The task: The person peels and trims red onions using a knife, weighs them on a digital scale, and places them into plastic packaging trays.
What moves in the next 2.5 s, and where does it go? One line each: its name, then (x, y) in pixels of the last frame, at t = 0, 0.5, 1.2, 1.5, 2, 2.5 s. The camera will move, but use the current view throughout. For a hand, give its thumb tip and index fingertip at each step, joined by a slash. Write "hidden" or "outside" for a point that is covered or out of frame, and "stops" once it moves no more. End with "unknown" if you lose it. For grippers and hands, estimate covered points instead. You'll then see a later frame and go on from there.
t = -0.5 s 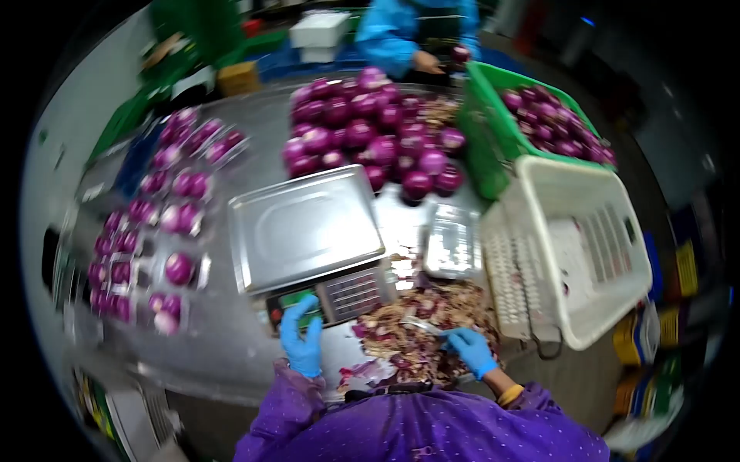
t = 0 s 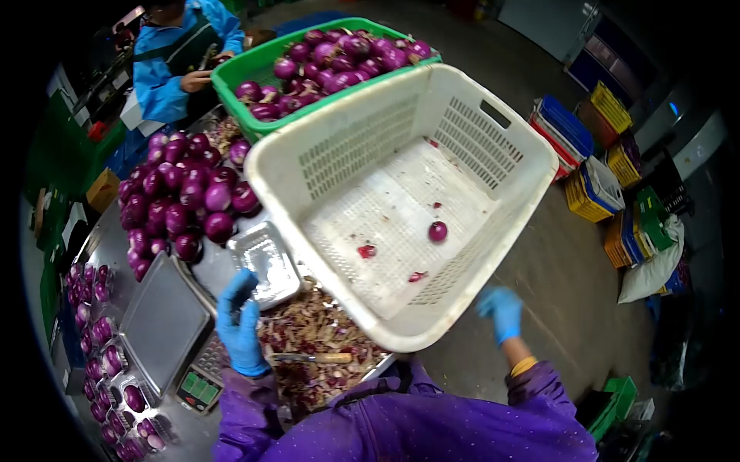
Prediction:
red onion: (437, 231) (414, 225) (359, 211) (301, 194) hidden hidden
left hand: (252, 301)/(243, 275) (327, 246)/(301, 222) (390, 212)/(355, 159) (332, 199)/(285, 166) (369, 75)/(362, 45) (298, 121)/(280, 104)
right hand: (491, 293)/(485, 295) (433, 229)/(421, 213) (352, 168)/(332, 192) (441, 183)/(425, 169) (503, 187)/(497, 181) (541, 153)/(555, 139)

